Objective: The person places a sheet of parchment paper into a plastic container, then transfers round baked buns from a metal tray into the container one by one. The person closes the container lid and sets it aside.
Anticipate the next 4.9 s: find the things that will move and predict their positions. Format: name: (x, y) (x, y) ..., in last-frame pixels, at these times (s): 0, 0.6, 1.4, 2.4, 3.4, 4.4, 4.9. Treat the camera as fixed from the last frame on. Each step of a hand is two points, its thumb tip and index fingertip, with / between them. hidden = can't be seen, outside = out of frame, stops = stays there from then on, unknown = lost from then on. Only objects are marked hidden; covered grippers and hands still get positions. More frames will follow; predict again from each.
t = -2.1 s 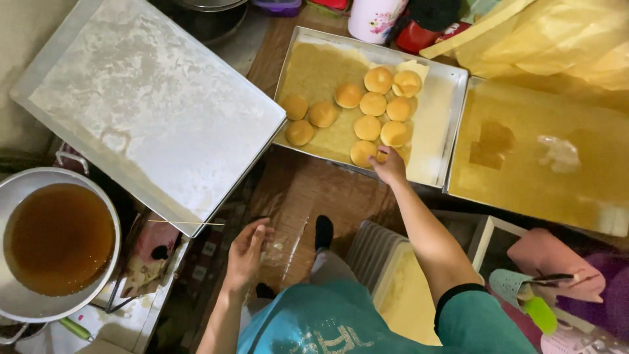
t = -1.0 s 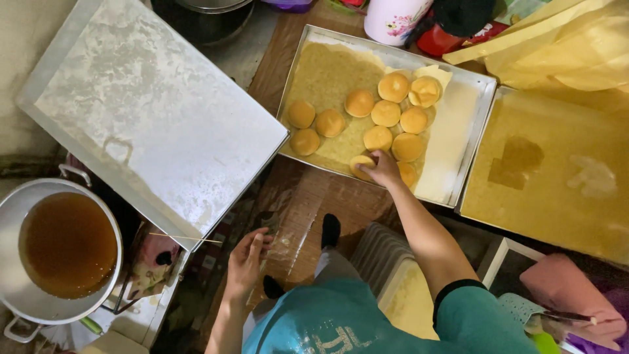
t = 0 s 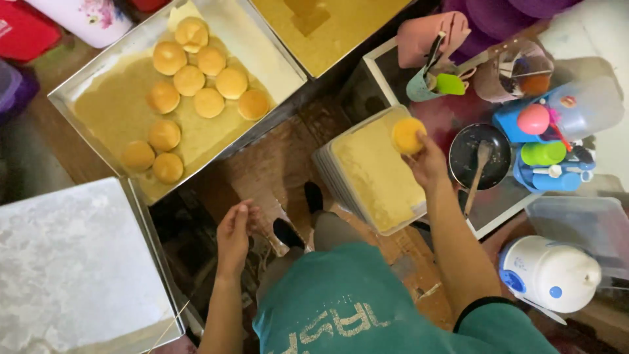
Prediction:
round golden bun: (408, 136) (387, 130) (387, 138) stops
round golden bun: (208, 102) (208, 102) (208, 102) (212, 120) (363, 149) stops
round golden bun: (254, 104) (254, 104) (254, 104) (254, 104) (254, 104) (248, 118) (234, 121)
left hand: (243, 209)/(253, 203) (303, 179)/(306, 177) (205, 182)/(212, 177) (95, 201)/(111, 193) (257, 173)/(266, 171) (123, 204)/(138, 197) (140, 188)/(153, 183)
right hand: (421, 134)/(413, 131) (393, 130)/(394, 127) (330, 119)/(333, 111) (208, 115)/(219, 118) (371, 157)/(375, 158) (239, 116)/(253, 99) (229, 114)/(232, 111)

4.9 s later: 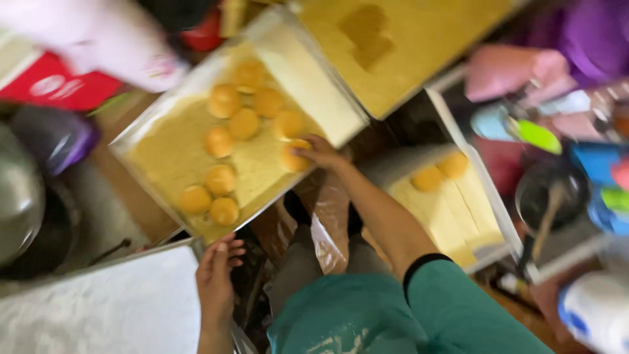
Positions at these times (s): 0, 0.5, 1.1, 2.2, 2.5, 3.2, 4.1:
round golden bun: (296, 155) (428, 204) (395, 196) stops
round golden bun: (288, 125) (288, 125) (288, 125) (275, 133) (277, 142) (419, 223) (407, 221)
left hand: (223, 246)/(233, 237) (312, 219)/(318, 213) (332, 228)/(338, 223) (192, 253)/(201, 242) (205, 247)/(214, 238) (331, 212)/(337, 207) (298, 222)/(305, 216)
right hand: (293, 151)/(293, 146) (439, 202)/(435, 198) (414, 208)/(416, 204) (272, 134)/(291, 124) (279, 142)/(286, 133) (432, 226)/(431, 217) (428, 203)/(434, 195)

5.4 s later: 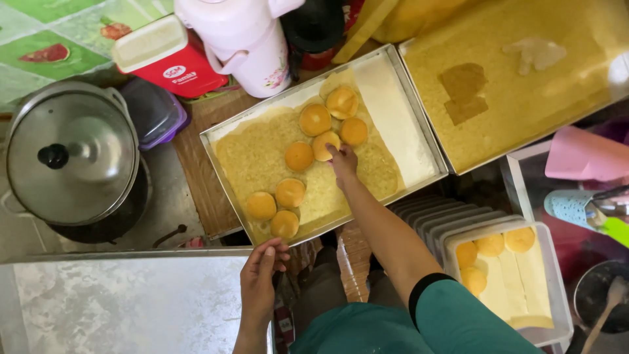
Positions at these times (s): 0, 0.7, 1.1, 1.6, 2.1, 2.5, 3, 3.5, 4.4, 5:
round golden bun: (326, 147) (496, 248) (496, 264) (492, 267) stops
round golden bun: (299, 155) (299, 155) (299, 155) (299, 155) (299, 155) (299, 155) (282, 159) (454, 218) (526, 264) (526, 264)
left hand: (270, 249)/(280, 241) (395, 257)/(401, 250) (451, 277)/(456, 273) (453, 278)/(457, 274) (329, 256)/(337, 248) (216, 251)/(227, 240) (204, 250)/(215, 241) (326, 250)/(335, 242) (409, 276)/(412, 268) (191, 300)/(196, 285)
right hand: (328, 145)/(333, 147) (515, 255)/(506, 238) (509, 269)/(508, 263) (500, 270)/(508, 264) (449, 199)/(452, 191) (298, 153)/(306, 145) (279, 156)/(291, 146) (467, 223)/(463, 212) (526, 276)/(540, 279) (343, 192)/(346, 183)

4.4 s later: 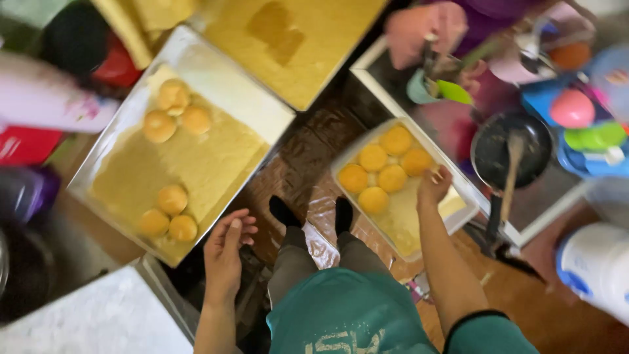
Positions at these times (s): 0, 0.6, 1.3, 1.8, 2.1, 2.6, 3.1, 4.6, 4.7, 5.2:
round golden bun: (172, 199) (172, 199) (180, 201) (338, 174) (412, 205) (404, 205) (392, 217) stops
round golden bun: (154, 223) (154, 223) (154, 223) (154, 223) (154, 223) (154, 223) (154, 223) (188, 195) (224, 187) (412, 191)
left hand: (236, 222)/(245, 213) (43, 328)/(50, 313) (46, 338)/(54, 323) (149, 242)/(158, 231) (224, 207)/(232, 197) (252, 206)/(260, 197) (81, 276)/(87, 262) (47, 305)/(57, 291) (74, 277)/(84, 265) (229, 207)/(240, 198)
right hand: (427, 170)/(441, 166) (211, 169)/(212, 160) (166, 209)/(170, 190) (336, 176)/(334, 159) (410, 202)/(415, 191) (408, 205)/(414, 196) (368, 185)/(370, 170) (170, 186)/(168, 182) (210, 179)/(204, 174) (412, 189)/(418, 184)

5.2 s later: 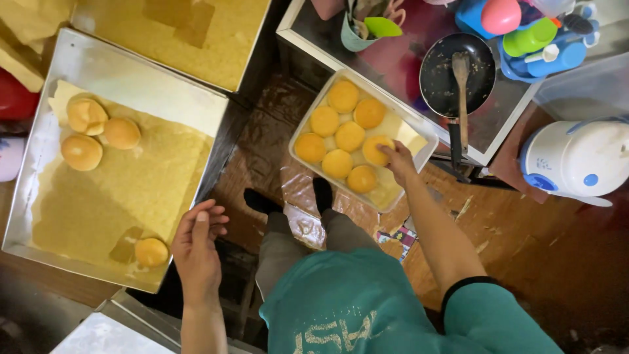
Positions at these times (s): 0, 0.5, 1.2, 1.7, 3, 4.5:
round golden bun: (122, 133) (122, 133) (122, 133) (122, 133) (346, 144) (380, 178)
left hand: (200, 215)/(209, 202) (256, 182)/(263, 173) (221, 203)/(229, 192) (49, 320)/(55, 303) (113, 263)/(120, 251) (197, 233)/(204, 222)
right hand: (379, 146)/(382, 140) (394, 154)/(404, 148) (392, 151)/(395, 146) (255, 143)/(253, 130) (342, 146)/(339, 131) (383, 158)/(382, 144)

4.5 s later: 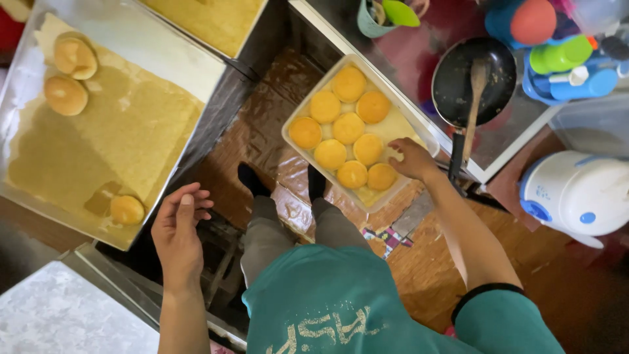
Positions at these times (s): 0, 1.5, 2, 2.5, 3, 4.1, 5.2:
round golden bun: (127, 209) (120, 223) (134, 203) (380, 126) (395, 124) (390, 138) (390, 138)
round golden bun: (65, 94) (65, 94) (65, 94) (65, 94) (65, 94) (65, 94) (308, 133)
left hand: (186, 196)/(195, 186) outside outside (109, 159)/(118, 149) (176, 143)/(185, 134) outside (56, 192)/(67, 180)
right hand: (389, 161)/(391, 146) (99, 238)/(93, 211) (120, 198)/(121, 189) (389, 123)/(387, 119) (401, 127)/(414, 125) (73, 87)/(89, 85) (315, 130)/(314, 118)

